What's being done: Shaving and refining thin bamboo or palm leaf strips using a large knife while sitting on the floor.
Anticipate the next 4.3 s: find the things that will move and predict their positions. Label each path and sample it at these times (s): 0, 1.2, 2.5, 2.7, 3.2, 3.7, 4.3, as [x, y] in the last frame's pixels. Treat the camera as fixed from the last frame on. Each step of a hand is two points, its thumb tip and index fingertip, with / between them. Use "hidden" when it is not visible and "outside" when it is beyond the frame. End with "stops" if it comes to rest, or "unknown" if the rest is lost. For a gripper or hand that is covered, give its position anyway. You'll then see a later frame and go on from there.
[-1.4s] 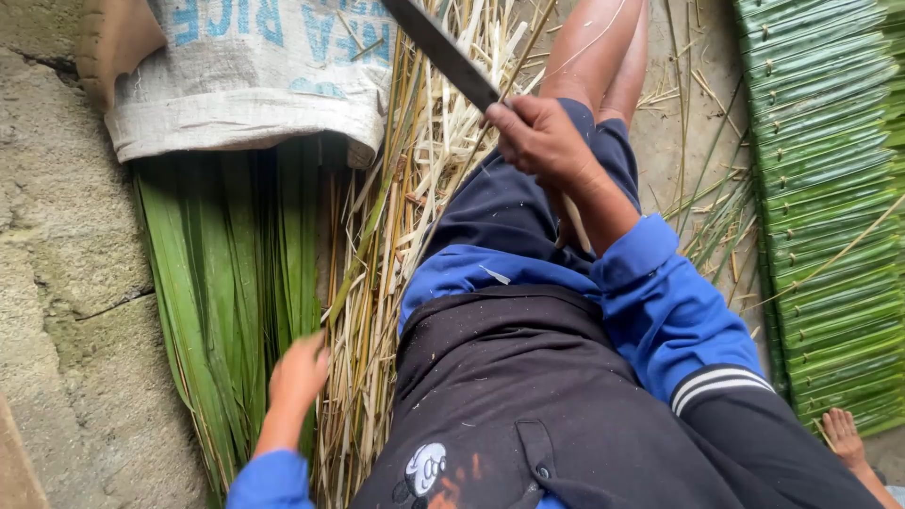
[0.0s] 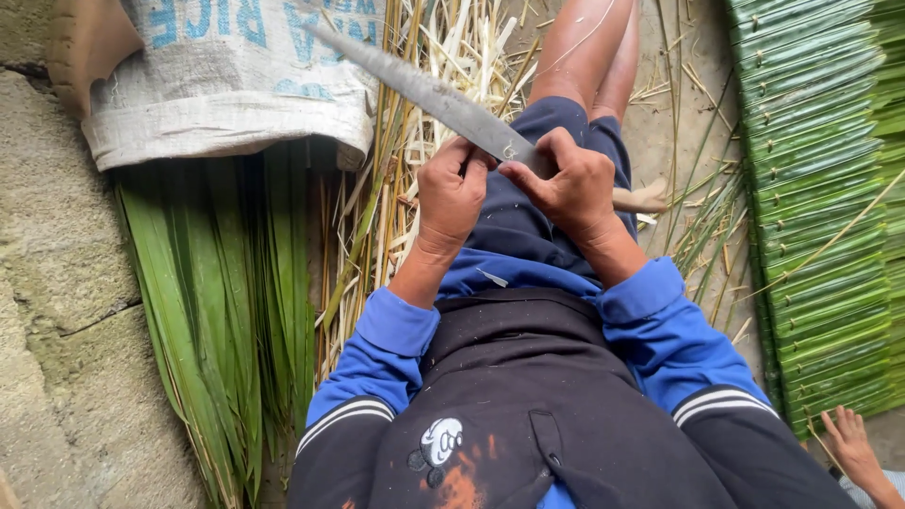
large knife with wooden handle: [495, 139] [479, 140] [457, 172] [469, 117] [478, 163] [538, 76] [458, 184]
thin bamboo strip: [485, 161] [476, 162] [457, 193] [470, 178] [467, 185] [482, 170] [479, 161]
left hand: [488, 143]/[499, 157] [475, 163]/[481, 161] [463, 188]/[471, 200] [462, 213]/[470, 205] [462, 199]/[472, 184] [466, 216]/[477, 206] [463, 199]/[470, 201]
right hand: [501, 167]/[545, 155] [507, 175]/[515, 168] [475, 191]/[472, 167] [487, 140]/[487, 137] [491, 189]/[482, 149] [540, 102]/[535, 89] [481, 203]/[469, 178]

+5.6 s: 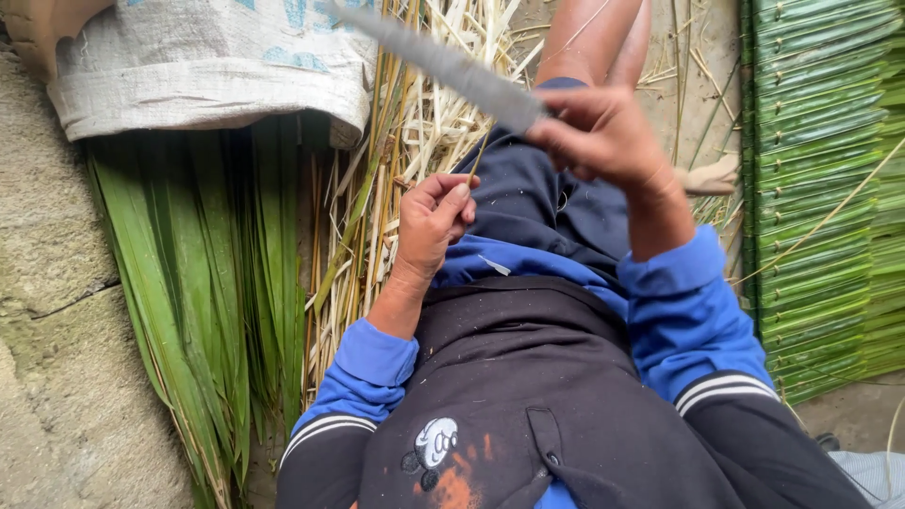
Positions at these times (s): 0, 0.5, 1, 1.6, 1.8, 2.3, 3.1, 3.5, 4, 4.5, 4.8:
large knife with wooden handle: [509, 105] [473, 150] [585, 34] [469, 146] [464, 149] [464, 146] [470, 147] [473, 136] [529, 78] [469, 151] [526, 76]
thin bamboo strip: [479, 153] [479, 178] [485, 155] [469, 169] [467, 174] [471, 172] [475, 173] [479, 164] [485, 147] [478, 175] [491, 146]
left hand: [465, 191]/[474, 183] [473, 184]/[482, 179] [468, 192]/[475, 182] [476, 166]/[474, 168] [480, 165]/[480, 173] [472, 177]/[477, 176] [475, 167]/[477, 167] [479, 175]/[481, 167] [473, 185]/[476, 167] [486, 178]/[488, 176] [474, 184]/[479, 168]
right hand: [533, 136]/[522, 100] [500, 168]/[491, 138] [594, 55]/[591, 22] [491, 172]/[484, 129] [487, 174]/[477, 138] [490, 163]/[487, 146] [488, 171]/[486, 136] [493, 159]/[489, 138] [545, 118]/[537, 99] [489, 170]/[486, 150] [545, 102]/[543, 78]

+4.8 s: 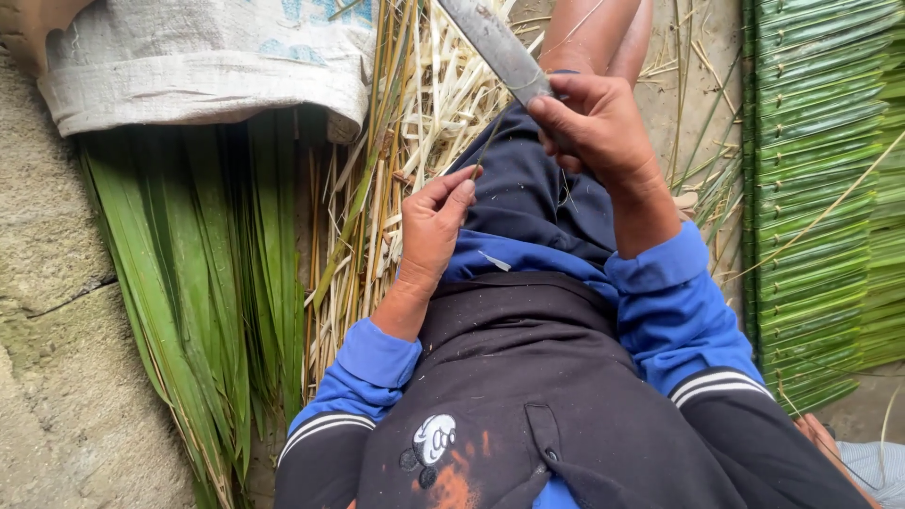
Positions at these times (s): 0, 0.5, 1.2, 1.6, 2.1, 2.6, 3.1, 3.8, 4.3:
large knife with wooden handle: [520, 73] [459, 150] [470, 139] [539, 63] [452, 138] [461, 146] [482, 157] stops
thin bamboo strip: [486, 144] [467, 174] [479, 171] [458, 168] [420, 96] [421, 107] stops
left hand: [470, 183]/[474, 167] [473, 174]/[480, 186] [474, 183]/[483, 176] [444, 194]/[455, 184] [430, 124]/[426, 138] [435, 135]/[426, 159] [427, 137]/[421, 160] [431, 139]/[425, 165] [429, 146]/[419, 171]
right hand: [539, 100]/[537, 76] [480, 169]/[478, 153] [485, 159]/[494, 153] [546, 97]/[541, 94] [471, 158]/[475, 165] [469, 131]/[466, 139] [489, 99]/[497, 45] [508, 80]/[511, 79] [489, 112]/[496, 78]

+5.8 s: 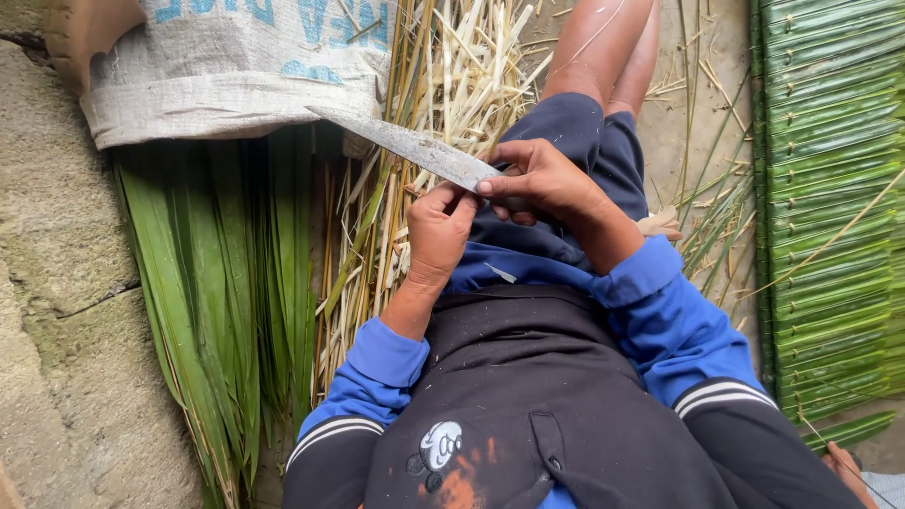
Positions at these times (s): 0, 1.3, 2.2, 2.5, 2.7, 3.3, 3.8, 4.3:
large knife with wooden handle: [464, 170] [464, 177] [484, 160] [468, 177] [468, 177] [518, 124] [474, 164] [538, 93]
thin bamboo strip: [461, 194] [459, 200] [479, 190] [469, 201] [471, 202] [476, 180] [477, 197] [470, 183]
left hand: [481, 189]/[481, 192] [475, 195]/[477, 202] [479, 204]/[481, 193] [480, 202]/[480, 204] [482, 205]/[482, 207] [467, 212]/[473, 203] [476, 207]/[479, 202] [462, 219]/[467, 207]
right hand: [482, 189]/[480, 176] [473, 196]/[471, 179] [501, 185]/[501, 153] [478, 197]/[478, 180] [480, 195]/[482, 180] [531, 151]/[531, 128] [484, 185]/[487, 177] [541, 118]/[536, 108]

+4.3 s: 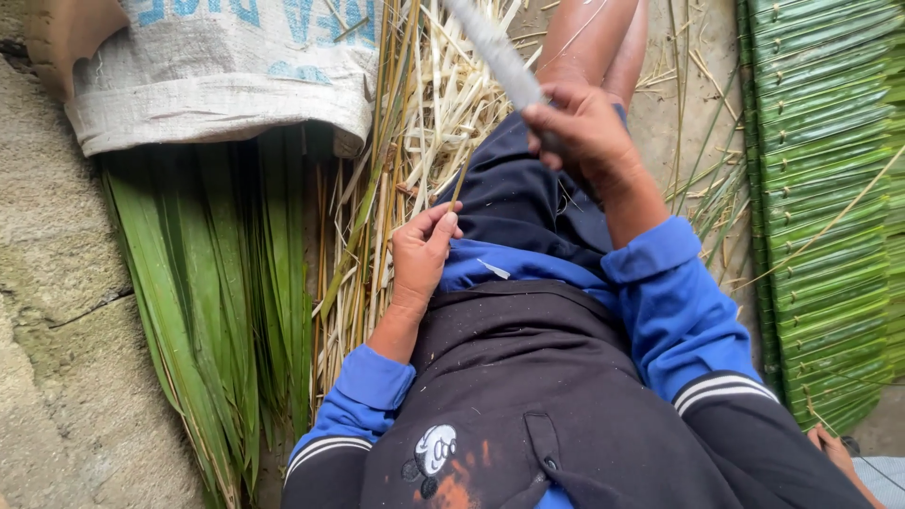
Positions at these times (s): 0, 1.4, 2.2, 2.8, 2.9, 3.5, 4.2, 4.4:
large knife with wooden handle: [523, 88] [495, 143] [521, 168] [512, 184] [512, 186] stops
thin bamboo strip: [460, 181] [502, 149] [501, 176] [498, 224] [497, 226] hidden hidden hidden
left hand: [452, 217]/[458, 205] [495, 155]/[502, 145] [515, 173]/[516, 175] [517, 180]/[518, 195] [518, 180]/[518, 192] [531, 184]/[527, 194] [536, 204]/[532, 207] [535, 201]/[531, 204]
right hand: [528, 112]/[522, 103] [499, 166]/[504, 157] [520, 203]/[523, 142] [504, 229]/[510, 153] [504, 233]/[509, 155] [502, 241]/[508, 161] [519, 243]/[520, 188] [517, 240]/[518, 186]

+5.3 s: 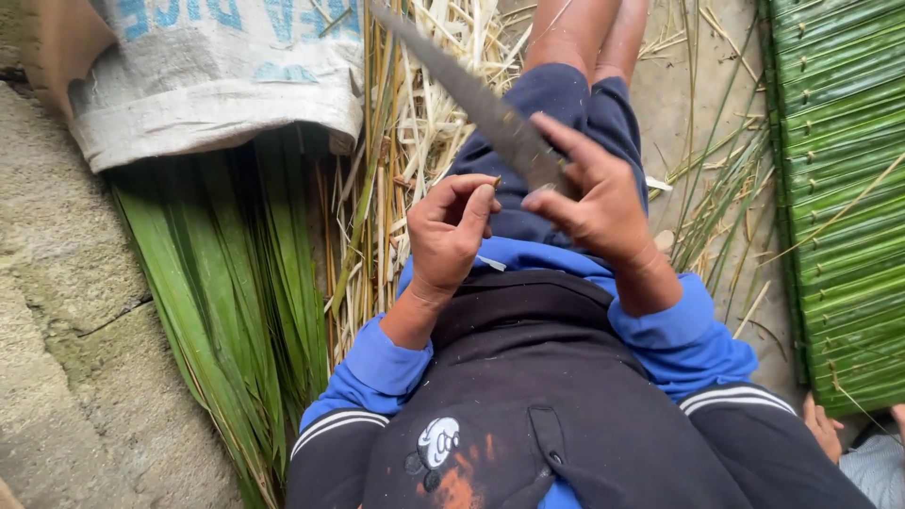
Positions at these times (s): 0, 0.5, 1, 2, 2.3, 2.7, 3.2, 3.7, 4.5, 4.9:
large knife with wooden handle: [526, 153] [479, 200] [475, 203] [500, 151] [466, 199] [466, 196] [459, 188] [447, 182] [535, 37] [483, 160]
thin bamboo strip: [498, 181] hidden hidden [466, 177] hidden hidden hidden hidden hidden [454, 175]
left hand: [488, 187]/[497, 186] [486, 197]/[487, 226] [502, 217]/[501, 232] [456, 181]/[467, 180] [462, 192]/[469, 208] [463, 194]/[465, 207] [470, 196]/[463, 205] [452, 196]/[452, 198] [499, 231]/[502, 219] [448, 180]/[436, 173]
right hand: [520, 205]/[538, 119] [479, 242]/[481, 162] [481, 244]/[477, 180] [504, 199]/[512, 123] [471, 236]/[472, 160] [472, 228]/[469, 164] [465, 220]/[467, 162] [454, 213]/[457, 157] [522, 72]/[548, 9] [502, 188]/[493, 135]

